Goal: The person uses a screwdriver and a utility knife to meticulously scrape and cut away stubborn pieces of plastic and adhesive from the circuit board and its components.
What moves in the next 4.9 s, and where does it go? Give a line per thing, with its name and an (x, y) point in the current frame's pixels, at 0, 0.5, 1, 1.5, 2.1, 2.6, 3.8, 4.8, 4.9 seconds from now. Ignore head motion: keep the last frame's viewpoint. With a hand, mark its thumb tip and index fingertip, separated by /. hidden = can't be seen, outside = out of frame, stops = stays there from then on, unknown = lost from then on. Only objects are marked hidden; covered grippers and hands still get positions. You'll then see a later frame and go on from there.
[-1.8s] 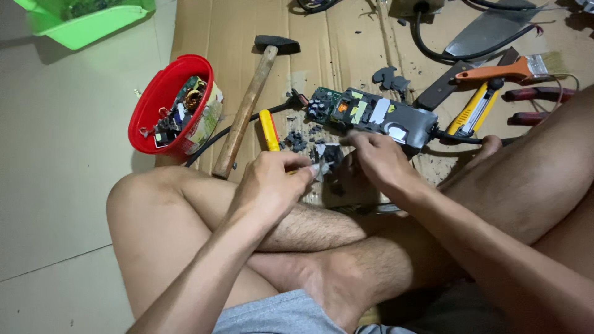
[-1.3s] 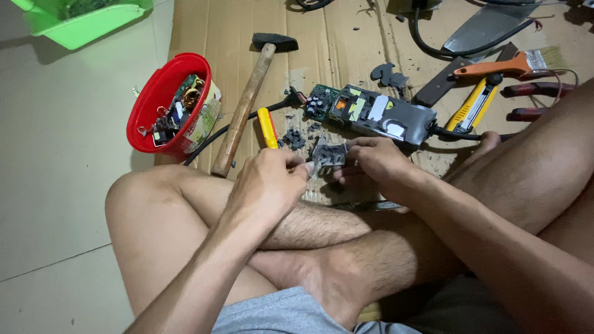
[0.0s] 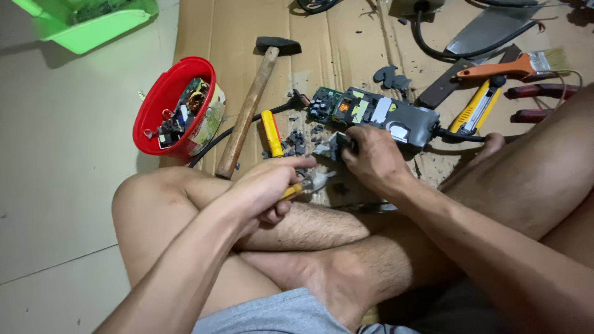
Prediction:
small amber-handled screwdriver with gray-wrapped shaft: (308, 184) (306, 174) (330, 176) (314, 163) (309, 160) (316, 169) (318, 117) hidden hidden
left hand: (292, 179)/(311, 161) (286, 176)/(306, 159) (337, 186)/(324, 182) (319, 173)/(312, 162) (301, 156)/(304, 154) (313, 176)/(319, 182) (312, 111)/(311, 109) (331, 151)/(316, 136) (320, 142)/(316, 148)
right hand: (346, 151)/(346, 146) (352, 149)/(359, 148) (334, 173)/(325, 188) (337, 175)/(348, 148) (353, 154)/(357, 159) (338, 160)/(345, 144) (329, 166)/(341, 151) (330, 161)/(343, 150) (329, 161)/(339, 148)

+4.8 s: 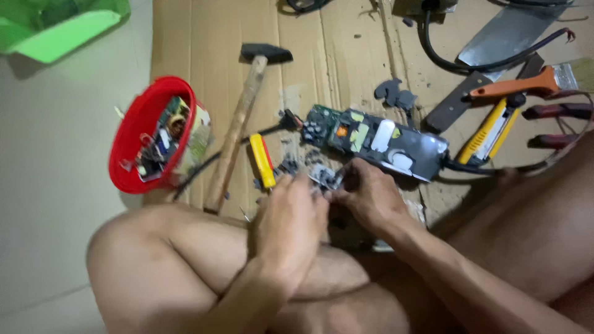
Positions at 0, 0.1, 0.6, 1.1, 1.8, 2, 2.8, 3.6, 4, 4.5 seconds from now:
small metal heat sink with gray adhesive: (327, 178) (328, 178) (330, 180) (334, 185) (313, 158) (319, 190) (323, 201) stops
small amber-handled screwdriver with gray-wrapped shaft: hidden hidden (304, 167) (295, 173) (279, 184) (269, 206) (299, 231) (293, 231) (294, 232) (307, 224)
left hand: (328, 198)/(312, 177) (316, 189)/(312, 190) (306, 159)/(304, 162) (320, 169)/(308, 165) (269, 180)/(277, 187) (257, 208)/(266, 206) (303, 236)/(295, 235) (282, 232)/(294, 231) (293, 242)/(299, 233) (308, 251)/(304, 234)
right hand: (328, 195)/(342, 181) (326, 196)/(338, 177) (326, 197)/(339, 178) (330, 200)/(340, 179) (323, 176)/(322, 152) (338, 185)/(335, 167) (343, 183)/(345, 185) (351, 188)/(345, 183) (349, 186)/(343, 185) (347, 183)/(343, 179)

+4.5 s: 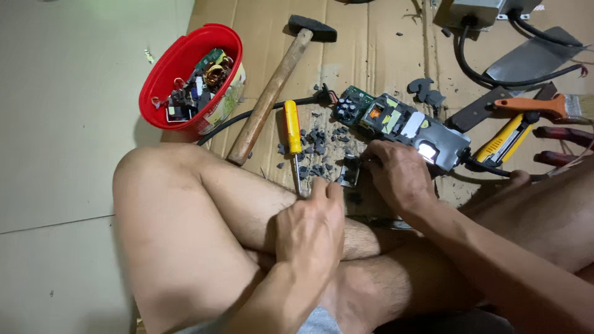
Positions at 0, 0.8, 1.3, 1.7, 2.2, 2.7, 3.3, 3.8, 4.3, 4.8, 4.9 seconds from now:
small metal heat sink with gray adhesive: (350, 171) (352, 171) (351, 168) (351, 169) (350, 171) (342, 173) (354, 175) (360, 161) (367, 156) (360, 152) (360, 153)
left hand: (328, 212)/(327, 194) (339, 199)/(329, 193) (330, 188)/(327, 189) (344, 194)/(337, 178) (335, 197)/(331, 189) (322, 196)/(321, 189) (321, 194)/(318, 188) (320, 196)/(320, 185) (331, 197)/(332, 187) (328, 187)/(328, 179) (329, 184)/(329, 176)
right hand: (371, 159)/(367, 156) (376, 164)/(371, 160) (376, 162)/(370, 158) (376, 163)/(370, 161) (375, 163)/(371, 157) (362, 173)/(359, 165) (353, 181)/(358, 170) (366, 160)/(376, 141) (374, 149)/(375, 147) (383, 141)/(374, 145) (376, 141)/(367, 146)

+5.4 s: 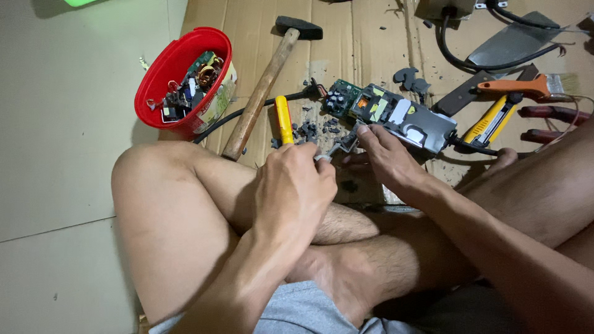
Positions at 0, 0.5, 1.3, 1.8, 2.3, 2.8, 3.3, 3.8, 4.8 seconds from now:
small metal heat sink with gray adhesive: (350, 140) (349, 142) (352, 139) (354, 139) (357, 138) (359, 140) (366, 137) (341, 146) (335, 147)
small amber-handled screwdriver with gray-wrapped shaft: (322, 159) (322, 160) (322, 161) (323, 161) (333, 164) (343, 167) (306, 143) (350, 144) (350, 144)
left hand: (321, 160)/(319, 159) (323, 157)/(324, 164) (321, 156)/(321, 156) (320, 156)/(319, 156) (343, 156)/(339, 163) (330, 162)/(336, 161) (302, 150)/(299, 146) (330, 137)/(327, 148) (321, 138)/(318, 152)
right hand: (351, 125)/(348, 134) (355, 130)/(353, 142) (361, 128)/(355, 141) (363, 125)/(357, 140) (361, 122)/(357, 135) (369, 123)/(366, 132) (365, 120)/(363, 120) (347, 134)/(339, 143) (343, 151)/(341, 142)

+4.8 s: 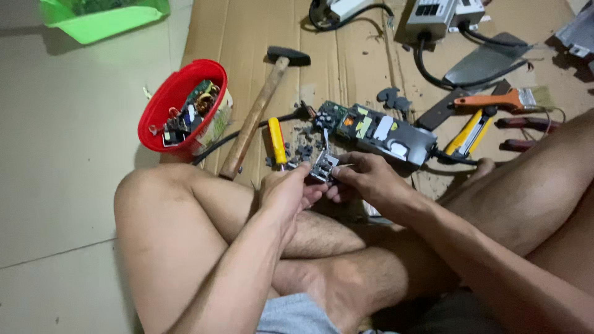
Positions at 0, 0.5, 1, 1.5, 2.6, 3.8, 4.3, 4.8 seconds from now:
small metal heat sink with gray adhesive: (324, 168) (317, 164) (343, 164) (351, 174) (331, 175) stops
left hand: (311, 160)/(310, 172) (304, 170)/(308, 173) (315, 161)/(313, 178) (329, 176)/(315, 160) (317, 176)/(314, 179) (322, 179)/(319, 171) (325, 179)/(320, 172) (319, 181)/(321, 173)
right hand: (331, 171)/(330, 163) (360, 160)/(356, 156) (344, 155)/(342, 159) (357, 177)/(358, 168) (345, 178)/(347, 178) (344, 178)/(344, 179) (343, 181)/(342, 182) (341, 182)/(337, 178)

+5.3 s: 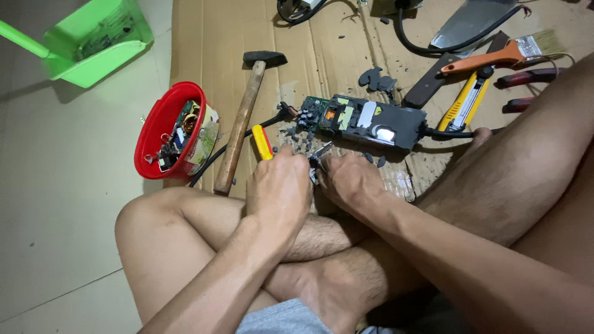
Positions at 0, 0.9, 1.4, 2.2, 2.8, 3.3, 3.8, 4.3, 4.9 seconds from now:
small amber-handled screwdriver with gray-wrapped shaft: hidden hidden hidden (297, 158) (299, 156) (295, 168) (292, 164) (290, 161) (273, 178)
left hand: (292, 180)/(296, 175) (290, 174)/(296, 169) (296, 167)/(305, 172) (291, 164)/(290, 164) (292, 152)/(292, 155) (292, 178)/(284, 181) (296, 174)/(299, 174) (292, 160)/(292, 159) (276, 189)/(279, 177)

